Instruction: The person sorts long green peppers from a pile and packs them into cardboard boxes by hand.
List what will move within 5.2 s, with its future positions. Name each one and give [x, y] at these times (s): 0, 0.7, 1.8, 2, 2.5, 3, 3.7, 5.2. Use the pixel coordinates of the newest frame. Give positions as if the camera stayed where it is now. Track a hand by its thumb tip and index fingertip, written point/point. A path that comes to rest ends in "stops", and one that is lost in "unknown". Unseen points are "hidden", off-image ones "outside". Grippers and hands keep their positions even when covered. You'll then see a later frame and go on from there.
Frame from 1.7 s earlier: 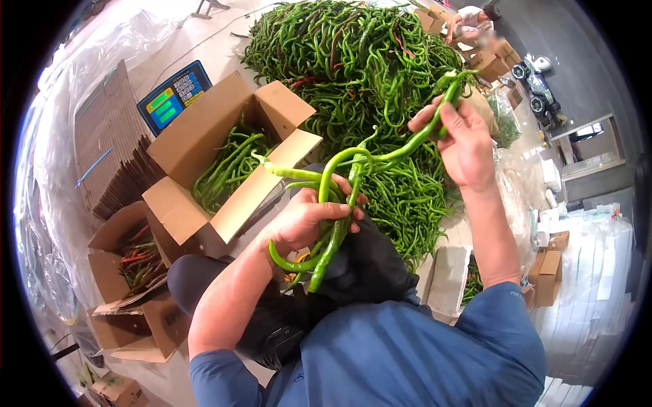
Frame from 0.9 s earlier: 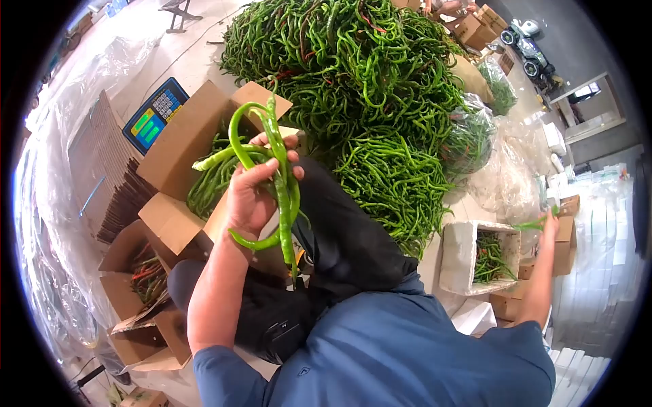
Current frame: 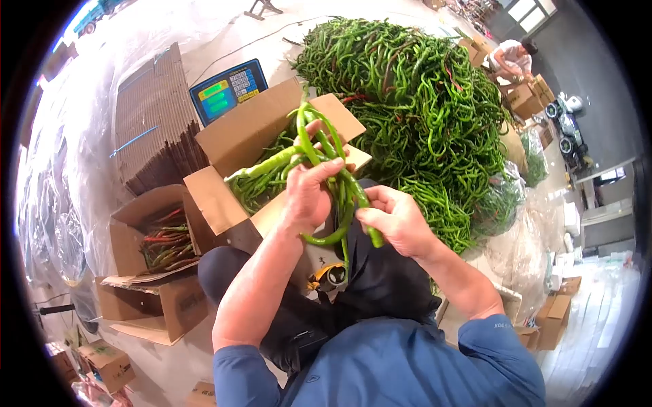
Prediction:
small bunch of curled green peppers: [328, 175] [343, 190] [364, 203] [368, 203] [345, 181] [305, 166] [315, 148] [83, 227]
thick hooked green pepper: [354, 190] [406, 140] [436, 122] [459, 117] [530, 175] hidden hidden hidden
curved pale green pepper: [277, 161] [306, 156] [355, 154] [384, 158] [476, 190] [520, 288] hidden hidden
left hand: [337, 162]/[318, 122] [353, 172]/[349, 142] [385, 196]/[386, 174] [386, 192]/[389, 175] [357, 161]/[360, 155] [290, 132]/[289, 133] [321, 134]/[332, 126] [74, 225]/[71, 208]
right hand: [358, 211]/[356, 202] [393, 197]/[405, 185] [414, 143]/[409, 147] [436, 137]/[430, 143] [514, 180]/[511, 184] [536, 288]/[534, 292] [437, 270]/[440, 264] [417, 269]/[412, 268]

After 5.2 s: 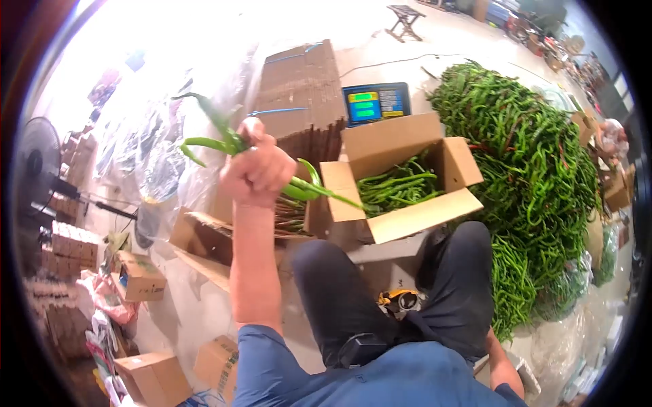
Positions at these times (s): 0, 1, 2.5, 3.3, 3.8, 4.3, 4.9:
small bunch of curled green peppers: [260, 158] [270, 182] [408, 188] [428, 183] hidden hidden hidden
large bunch of long green peppers: hidden hidden hidden hidden hidden [517, 255] [534, 264]
left hand: [249, 152]/[254, 137] [260, 183]/[267, 162] [403, 191]/[399, 177] [426, 185]/[425, 172] [463, 223]/[466, 205] [461, 222]/[466, 210] [464, 223]/[465, 215]
right hand: [476, 322]/[472, 320] [453, 248]/[455, 243] [473, 247]/[477, 239] [488, 291]/[493, 284] [510, 262]/[510, 246] [516, 261]/[519, 250] [533, 269]/[535, 257]

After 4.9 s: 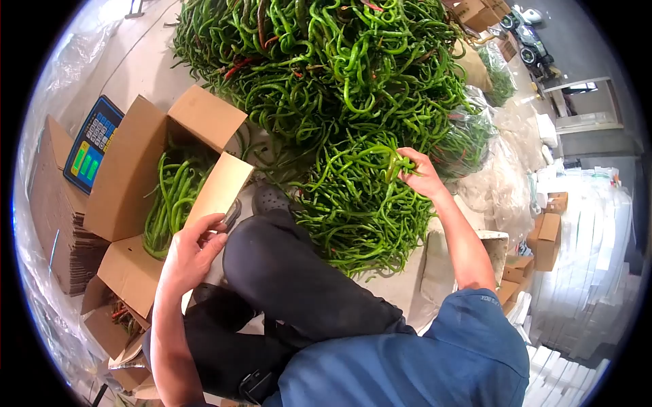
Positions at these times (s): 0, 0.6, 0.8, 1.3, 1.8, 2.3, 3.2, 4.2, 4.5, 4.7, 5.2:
large bunch of long green peppers: [397, 163] [454, 159] [468, 167] [434, 203] [409, 189] [406, 185] [503, 151] [550, 169] [444, 309] [236, 399] [179, 346]
brownish green hooked pepper: hidden [452, 155] [464, 163] [345, 191] [129, 306] [103, 323] hidden hidden hidden hidden hidden
left hand: [223, 238]/[221, 218] [316, 179]/[310, 141] [427, 158]/[425, 102] [355, 133]/[368, 114] [89, 286]/[94, 262] [87, 331]/[88, 328] [183, 290]/[188, 266] [368, 280]/[374, 266] [175, 269]/[216, 227] [195, 372]/[192, 275] [124, 323]/[124, 290]
right hand: [400, 171]/[394, 153] [468, 174]/[452, 144] [454, 185]/[448, 160] [425, 224]/[418, 205] [401, 198]/[401, 171] [398, 187]/[400, 156] [503, 130]/[507, 116] [566, 80]/[537, 44] [381, 293]/[367, 212] [154, 378]/[132, 333] [93, 305]/[102, 288]

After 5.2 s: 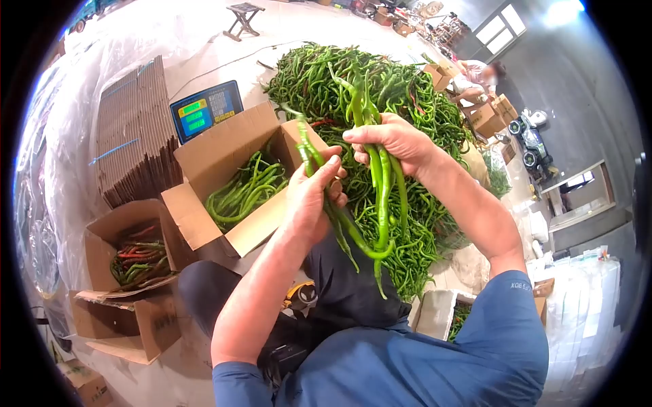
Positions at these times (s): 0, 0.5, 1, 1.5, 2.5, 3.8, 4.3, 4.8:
large bunch of long green peppers: [375, 173] [363, 185] [361, 183] [353, 185] [326, 184] [307, 175] [319, 180] [305, 181]
small green pepper: hidden hidden hidden [370, 138] [466, 252] hidden hidden hidden
left hand: [335, 160]/[337, 153] [364, 188]/[357, 181] [367, 194]/[362, 172] [383, 191]/[358, 172] [314, 163]/[326, 153] [328, 177]/[318, 157] [313, 184]/[322, 155] [273, 155]/[295, 147]
right hand: [350, 135]/[351, 136] [359, 142]/[341, 134] [355, 155]/[349, 154] [369, 145]/[356, 149] [467, 258]/[466, 254] [346, 191]/[339, 183] [360, 182]/[344, 176] [355, 167]/[337, 173]

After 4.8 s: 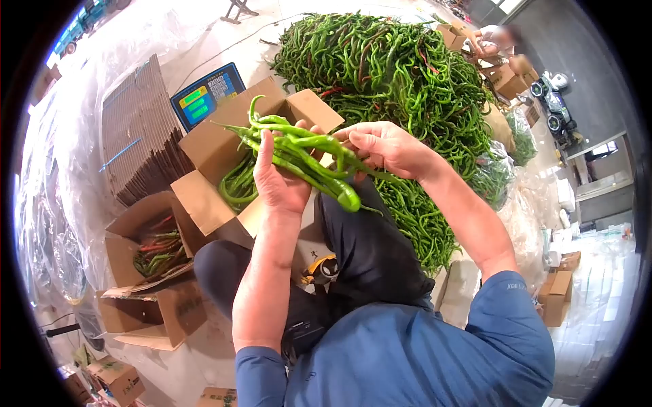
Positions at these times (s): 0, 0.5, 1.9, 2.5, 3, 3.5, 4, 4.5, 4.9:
large bunch of long green peppers: [301, 155] [256, 162] [265, 156] [301, 151] [315, 155] [316, 161] [313, 164] [266, 122] [267, 164]
left hand: [262, 132]/[287, 121] [227, 138]/[241, 116] [263, 139]/[263, 112] [317, 144]/[319, 117] [343, 153]/[339, 131] [365, 175]/[359, 152] [357, 173]/[350, 156] [304, 131]/[298, 108] [271, 168]/[260, 158]
right hand: [353, 135]/[336, 143] [361, 120]/[332, 143] [392, 145]/[392, 136] [381, 178]/[396, 168] [385, 206]/[397, 197] [368, 223]/[380, 213] [360, 219]/[369, 208] [368, 213]/[374, 203] [362, 216]/[366, 205]

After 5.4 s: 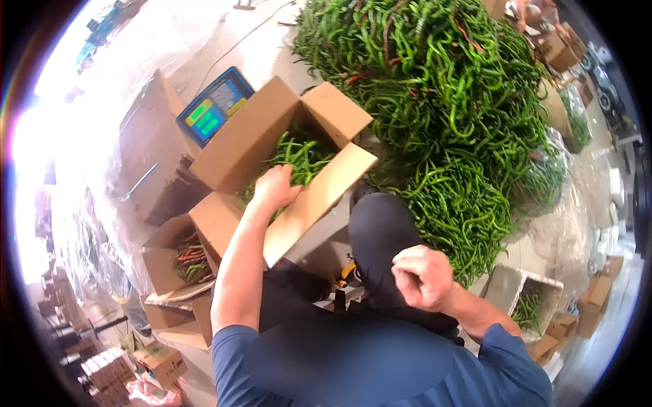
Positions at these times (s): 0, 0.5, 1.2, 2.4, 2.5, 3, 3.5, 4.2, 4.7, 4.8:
handful of slender green peppers: hidden hidden hidden [433, 177] [438, 177] [471, 197] [455, 194] [485, 202] [505, 201] [511, 200]
left hand: [298, 188]/[287, 176] [303, 152]/[286, 157] [328, 168]/[327, 155] [343, 213]/[342, 196] [341, 216]/[341, 199] [348, 213]/[350, 202] [349, 205]/[354, 200] [346, 209]/[351, 201] stops
right hand: [398, 267]/[401, 264] [444, 264]/[444, 264] [420, 175]/[443, 161] [426, 180]/[437, 172] [431, 182]/[443, 176] [467, 199]/[474, 195] [451, 190]/[454, 195] [482, 199]/[487, 191] [514, 187]/[511, 176] [525, 186]/[519, 173]

